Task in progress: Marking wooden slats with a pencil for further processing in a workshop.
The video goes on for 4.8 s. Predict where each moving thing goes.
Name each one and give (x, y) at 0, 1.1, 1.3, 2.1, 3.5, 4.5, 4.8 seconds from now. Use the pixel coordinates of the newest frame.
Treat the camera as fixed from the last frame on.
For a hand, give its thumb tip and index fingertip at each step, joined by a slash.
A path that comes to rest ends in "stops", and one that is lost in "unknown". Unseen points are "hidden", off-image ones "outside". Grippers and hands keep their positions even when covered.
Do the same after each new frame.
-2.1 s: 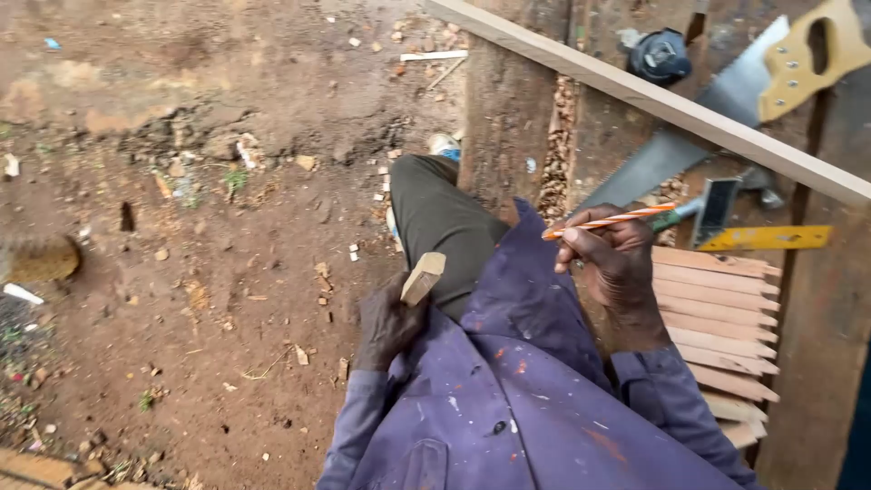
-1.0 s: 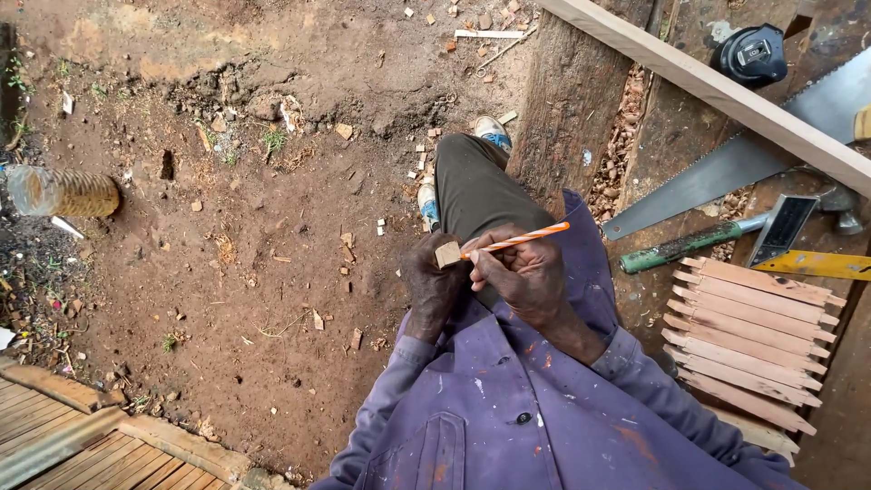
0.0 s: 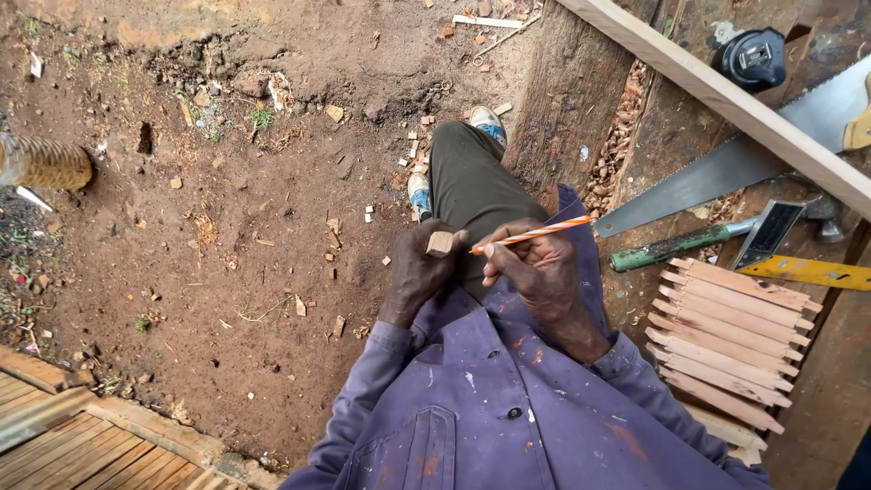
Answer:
orange and white striped pencil: (532, 234) (557, 243) (556, 242) (570, 234) (819, 93) (520, 261) (518, 249)
long pale wooden slat: (440, 246) (415, 267) (416, 266) (415, 264) (577, 241) (405, 133) (406, 137)
left hand: (469, 236)/(460, 237) (510, 322)/(476, 289) (511, 320)/(477, 290) (513, 316)/(479, 287) (381, 328)/(359, 324) (430, 188)/(444, 188) (430, 183)/(446, 186)
right hand: (486, 246)/(490, 244) (519, 277)/(518, 272) (519, 277)/(518, 270) (529, 266)/(530, 259) (830, 100)/(794, 105) (476, 278)/(479, 270) (474, 262)/(475, 256)

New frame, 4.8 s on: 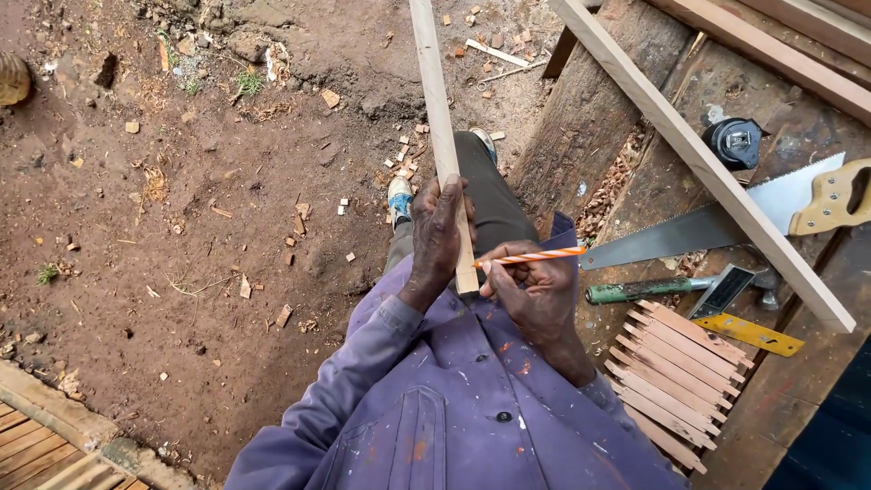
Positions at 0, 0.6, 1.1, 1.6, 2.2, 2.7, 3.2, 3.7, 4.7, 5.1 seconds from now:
orange and white striped pencil: (531, 257) (541, 278) (523, 281) (530, 282) (516, 281) (533, 229) (545, 212) (521, 204) (488, 178) (485, 184)
long pale wooden slat: (440, 129) (406, 139) (405, 169) (400, 179) (401, 181) (397, 173) (386, 213) (386, 206) (407, 199) (406, 198)
left hand: (452, 179)/(465, 186) (423, 177)/(440, 186) (423, 191)/(442, 198) (410, 189)/(429, 198) (411, 193)/(431, 200) (381, 191)/(406, 178) (406, 194)/(383, 218) (354, 178)/(388, 142) (397, 166)/(424, 158) (392, 162)/(418, 152)
right hand: (486, 262)/(488, 256) (488, 275)/(494, 267) (477, 270)/(477, 267) (484, 278)/(487, 275) (475, 280)/(477, 275) (489, 232)/(493, 227) (491, 216)/(497, 213) (458, 210)/(468, 203) (423, 159)/(431, 152) (422, 163)/(427, 156)

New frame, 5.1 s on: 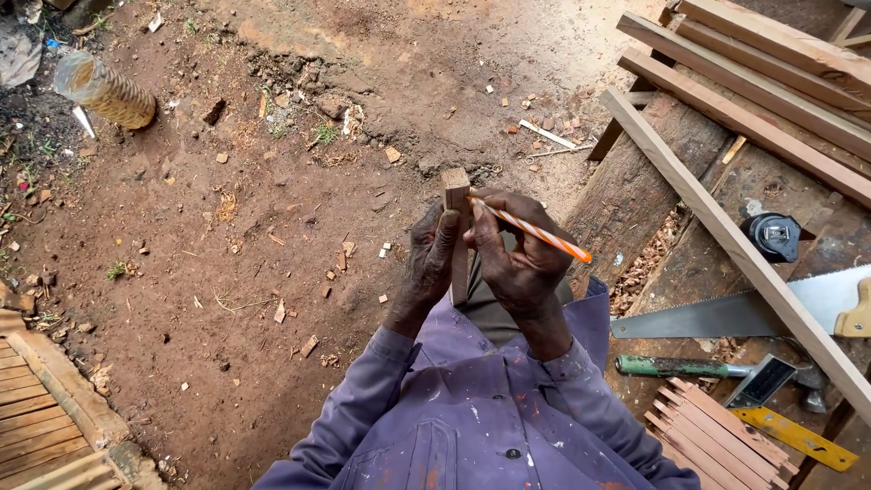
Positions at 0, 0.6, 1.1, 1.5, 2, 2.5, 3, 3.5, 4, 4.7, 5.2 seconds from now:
orange and white striped pencil: (531, 229) (568, 198) (552, 238) (557, 253) (565, 263) (569, 271) (569, 253) (588, 268) (578, 257) (599, 259) (688, 315)
long pale wooden slat: (459, 237) (452, 240) (464, 241) (477, 252) (486, 260) (491, 263) (491, 265) (486, 257) (483, 261) (445, 254) (570, 289)
left hand: (452, 205)/(474, 201) (459, 218)/(476, 212) (484, 249)/(489, 245) (494, 259)/(498, 260) (509, 267)/(502, 249) (515, 271)/(509, 256) (510, 268)/(505, 263) (501, 263)/(506, 258) (501, 270)/(503, 258) (466, 245)/(471, 244) unknown
right hand: (481, 205)/(486, 200) (503, 179)/(510, 182) (498, 237)/(502, 237) (505, 253)/(509, 253) (514, 256)/(518, 250) (520, 259)/(523, 254) (521, 245)/(523, 244) (535, 266)/(538, 266) (524, 257)/(529, 254) (555, 261)/(552, 259) (648, 301)/(649, 298)

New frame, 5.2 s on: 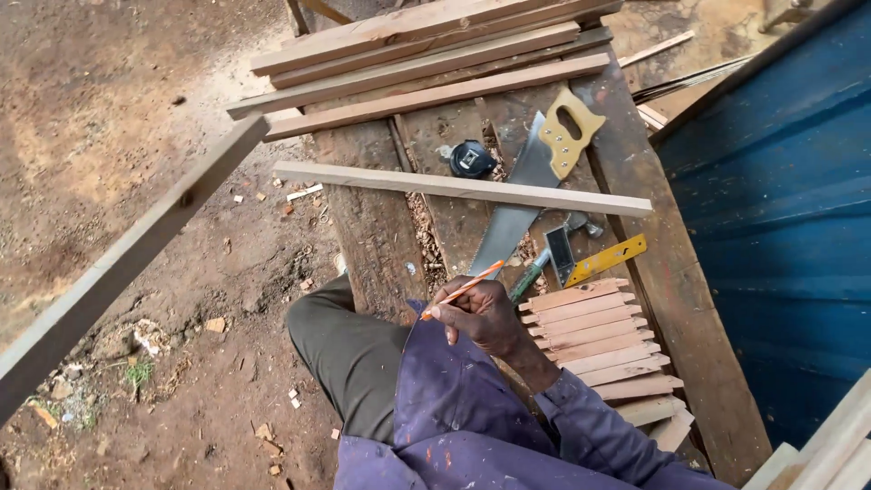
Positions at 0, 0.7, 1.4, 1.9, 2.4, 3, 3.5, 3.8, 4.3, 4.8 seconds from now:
orange and white striped pencil: (463, 290) (524, 296) (524, 267) (497, 268) (285, 327) (334, 302) (391, 301) (448, 314) (483, 312) (458, 311)
long pale wooden slat: (398, 334) (512, 242) (511, 222) stops
long pale wooden slat: (463, 188) (463, 188) (461, 186) (299, 240) (224, 367) (303, 333) (331, 338) (337, 327) (356, 330) (321, 334)
right hand: (431, 310)/(431, 305) (491, 313)/(491, 311) (494, 283)/(493, 284) (461, 300)/(456, 293) (267, 362)/(267, 359) (318, 332)/(321, 322) (364, 329)/(366, 319) (417, 336)/(421, 326) (449, 334)/(452, 323) (426, 334)/(430, 330)

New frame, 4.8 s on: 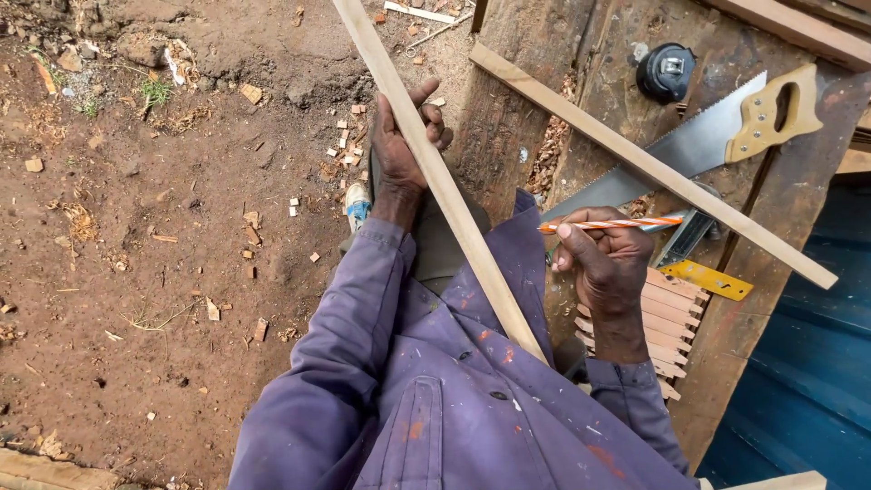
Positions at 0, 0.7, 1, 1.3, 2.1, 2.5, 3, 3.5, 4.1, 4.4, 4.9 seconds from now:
orange and white striped pencil: (611, 225) (452, 129) (357, 69) (372, 22) outside outside outside outside outside outside outside
long pale wooden slat: (433, 163) (323, 133) (253, 107) (206, 24) outside outside outside outside outside outside outside
left hand: (379, 95)/(438, 81) (241, 54)/(286, 28) (150, 33)/(197, 1) outside outside outside outside outside outside outside outside
right hand: (560, 226)/(562, 225) (411, 147)/(418, 147) (314, 96)/(320, 95) (323, 35)/(331, 35) outside outside outside outside outside outside outside

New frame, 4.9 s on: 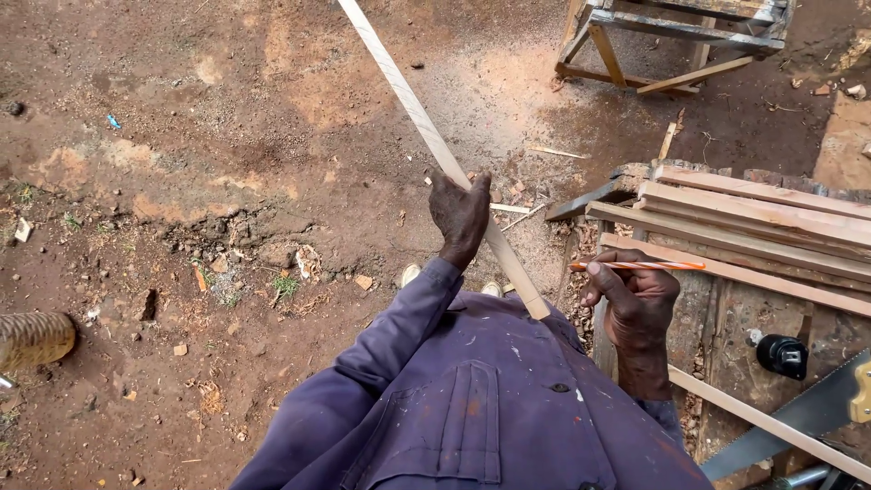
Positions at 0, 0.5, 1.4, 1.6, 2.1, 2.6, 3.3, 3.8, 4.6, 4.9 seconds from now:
orange and white striped pencil: (637, 265) (633, 266) (585, 263) (572, 265) (563, 252) (580, 269) (573, 261) (570, 262) (570, 254) (565, 258)
long pale wooden slat: (440, 151) (440, 149) (481, 135) (478, 134) (472, 130) (453, 128) (462, 166) (452, 163) (454, 162) (443, 142)
left hand: (490, 175)/(455, 179) (490, 177)/(457, 178) (480, 168)/(505, 179) (482, 167)/(505, 178) (478, 160)/(499, 172) (460, 157)/(485, 171) (461, 176)/(492, 188) (454, 174)/(485, 186) (452, 172)/(484, 184) (449, 164)/(479, 178)
right hand: (589, 267)/(594, 262) (586, 267)/(593, 260) (535, 272)/(538, 268) (528, 273)/(529, 269) (522, 258)/(522, 252) (538, 274)/(538, 271) (528, 259)/(531, 253) (526, 262)/(527, 258) (525, 255)/(528, 249) (524, 261)/(524, 255)

